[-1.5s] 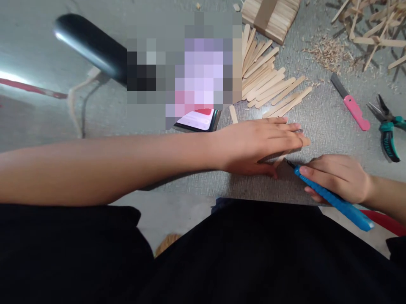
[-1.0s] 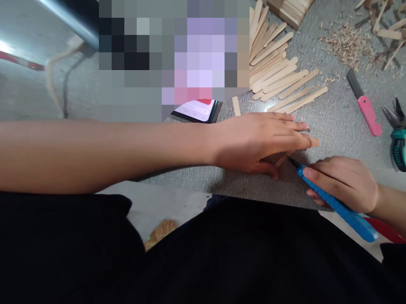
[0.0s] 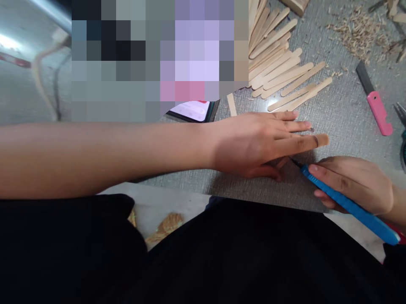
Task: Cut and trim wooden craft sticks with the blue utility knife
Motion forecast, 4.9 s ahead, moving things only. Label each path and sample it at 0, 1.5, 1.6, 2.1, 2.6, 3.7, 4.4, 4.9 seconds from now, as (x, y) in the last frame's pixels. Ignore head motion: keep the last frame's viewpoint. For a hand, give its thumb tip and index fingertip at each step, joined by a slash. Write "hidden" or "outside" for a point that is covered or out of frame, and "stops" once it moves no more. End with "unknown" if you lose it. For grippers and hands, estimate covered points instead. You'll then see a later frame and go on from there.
blue utility knife: (346, 203) (354, 181) (354, 181) (354, 183) (354, 205) (373, 190) (354, 194) (345, 201)
wooden craft stick: (301, 152) (298, 146) (299, 146) (295, 147) (297, 148) (290, 151) stops
left hand: (280, 172)/(323, 145) (277, 176)/(315, 138) (277, 176)/(315, 138) (281, 174)/(310, 141) (281, 175)/(311, 141) (262, 214)/(301, 164) (265, 214)/(306, 164) (261, 216)/(313, 166)
right hand: (317, 188)/(304, 168) (325, 179)/(310, 159) (325, 180)/(310, 160) (326, 181)/(310, 161) (323, 194)/(310, 180) (333, 173)/(324, 162) (316, 173)/(305, 160) (314, 178)/(302, 169)

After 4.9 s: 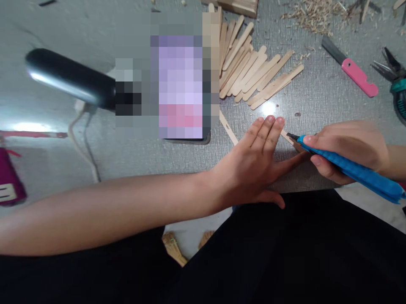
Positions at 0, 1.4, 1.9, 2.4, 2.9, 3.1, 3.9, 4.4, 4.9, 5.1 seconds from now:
blue utility knife: (346, 167) (364, 149) (403, 124) (376, 131) (377, 139) (374, 134) outside outside outside outside
wooden craft stick: (291, 139) (292, 140) (293, 145) (293, 145) (293, 145) (293, 145) (371, 111) (288, 21) (358, 64) (343, 103)
left hand: (279, 206)/(311, 146) (279, 205)/(307, 149) (262, 132)/(286, 117) (272, 136)/(297, 140) (274, 130)/(278, 125) (273, 130)/(272, 132) (318, 106)/(321, 111) (256, 46)/(261, 65) (303, 82)/(311, 89) (317, 109)/(315, 117)
right hand: (313, 155)/(299, 151) (326, 148)/(314, 130) (368, 115)/(363, 87) (342, 122)/(342, 105) (341, 130)/(338, 116) (339, 129)/(335, 114) (376, 101)/(372, 60) (361, 85)/(370, 71) (388, 80)/outside (377, 92)/outside

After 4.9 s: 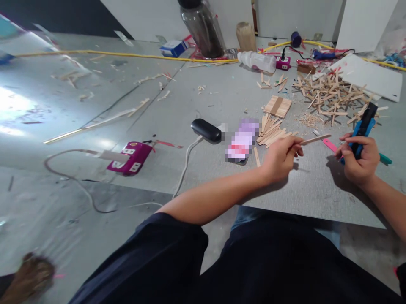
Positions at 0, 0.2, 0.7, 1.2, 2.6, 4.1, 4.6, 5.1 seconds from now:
blue utility knife: (360, 133) (351, 138) (360, 153) hidden (315, 159) stops
wooden craft stick: (314, 139) (311, 152) (322, 170) (301, 145) (300, 143) (303, 151) (302, 153) (301, 148)
left hand: (297, 144)/(302, 147) (303, 156)/(305, 162) (321, 184)/(318, 186) (306, 153)/(305, 167) (303, 150)/(302, 166) (307, 158)/(303, 178) (308, 157)/(304, 178) (305, 153)/(303, 173)
right hand: (342, 148)/(346, 142) (336, 153)/(356, 138) (326, 158)/(329, 163) unknown

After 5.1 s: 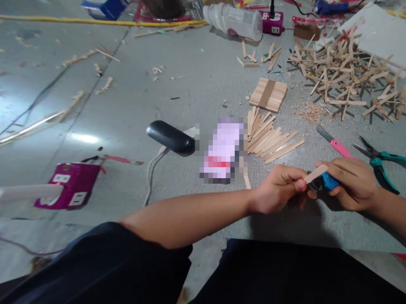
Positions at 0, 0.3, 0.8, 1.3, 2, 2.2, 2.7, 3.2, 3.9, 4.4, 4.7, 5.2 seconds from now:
blue utility knife: (329, 181) (327, 181) (325, 179) (325, 181) (317, 168) (318, 169) (321, 173) (321, 174) (320, 174) (320, 177) (321, 173) (320, 176)
wooden craft stick: (311, 177) (312, 176) (310, 175) (309, 178) (298, 156) (299, 157) (303, 163) (303, 165) (304, 165) (304, 168) (303, 165) (304, 169)
left hand: (316, 183)/(311, 200) (316, 182)/(312, 201) (316, 184)/(310, 199) (315, 185)/(309, 199) (299, 165)/(301, 185) (300, 166)/(301, 187) (311, 176)/(311, 193) (306, 177)/(306, 196) (308, 175)/(305, 195) (314, 180)/(306, 196) (309, 176)/(304, 195) (313, 180)/(306, 198)
right hand: (329, 192)/(314, 165) (329, 192)/(312, 165) (325, 192)/(312, 163) (325, 193)/(312, 163) (319, 176)/(311, 159) stops

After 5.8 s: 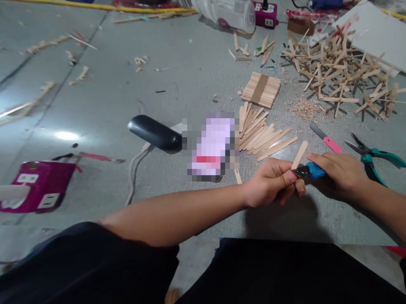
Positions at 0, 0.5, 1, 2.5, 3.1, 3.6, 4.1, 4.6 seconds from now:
blue utility knife: (314, 171) (315, 167) (315, 170) (318, 163) (318, 163) (317, 168) (317, 170) (318, 174)
wooden craft stick: (297, 161) (295, 160) (295, 163) (294, 153) (294, 153) (298, 160) (297, 161) (299, 166)
left hand: (305, 174)/(297, 193) (307, 171)/(300, 190) (310, 172)/(298, 191) (302, 165)/(299, 184) (303, 164)/(298, 184) (312, 172)/(299, 191) (313, 176)/(296, 195) (315, 178)/(297, 199)
right hand: (313, 171)/(305, 158) (314, 168)/(306, 153) (313, 169)/(303, 156) (315, 166)/(306, 150) (315, 166)/(305, 150) (315, 170)/(304, 155) (313, 174)/(304, 162) (314, 173)/(306, 163)

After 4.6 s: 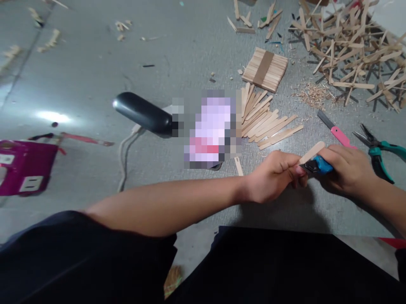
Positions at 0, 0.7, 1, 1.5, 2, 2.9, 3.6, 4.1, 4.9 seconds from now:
wooden craft stick: (307, 156) (306, 151) (306, 154) (305, 156) (310, 147) (308, 144) (305, 146) (303, 146) (302, 142)
left hand: (328, 170)/(301, 191) (320, 166)/(301, 187) (326, 169)/(303, 189) (320, 168)/(300, 188) (312, 155)/(309, 175) (312, 154)/(305, 174) (314, 159)/(300, 180) (314, 158)/(301, 179) (312, 154)/(300, 178)
right hand: (318, 165)/(311, 154) (319, 162)/(312, 150) (319, 164)/(311, 155) (319, 165)/(311, 159) (318, 161)/(312, 151) (317, 161)/(311, 150) (318, 161)/(310, 147) (317, 169)/(314, 149) (318, 169)/(312, 146)

